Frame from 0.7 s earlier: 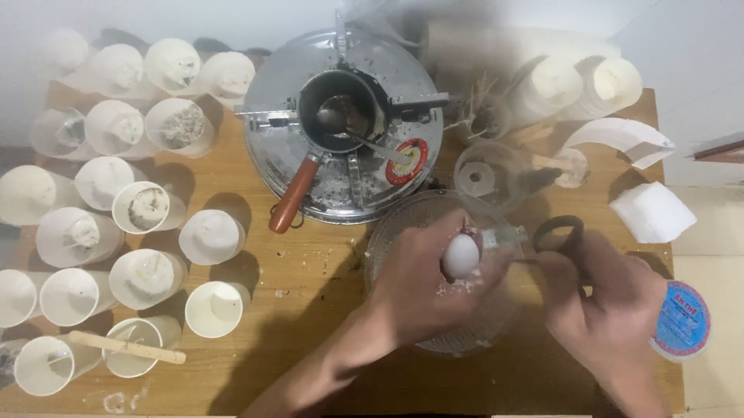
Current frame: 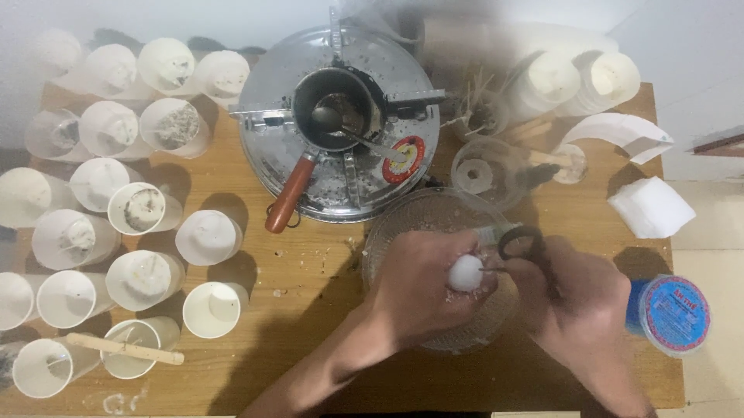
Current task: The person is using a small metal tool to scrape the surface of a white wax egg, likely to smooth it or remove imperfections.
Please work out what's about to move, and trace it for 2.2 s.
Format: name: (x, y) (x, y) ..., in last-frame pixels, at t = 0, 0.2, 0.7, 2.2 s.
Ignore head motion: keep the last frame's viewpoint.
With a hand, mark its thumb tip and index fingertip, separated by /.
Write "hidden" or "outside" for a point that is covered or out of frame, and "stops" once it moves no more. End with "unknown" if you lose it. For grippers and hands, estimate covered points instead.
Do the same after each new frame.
small black-handled metal scissors: (520, 253) (495, 268) (505, 250) (490, 270)
left hand: (490, 281)/(472, 270) (479, 280)/(474, 275) (487, 275)/(464, 274) (444, 261)/(442, 271)
right hand: (519, 258)/(520, 262) (485, 282)/(485, 262) (508, 261)/(517, 259) (485, 285)/(489, 258)

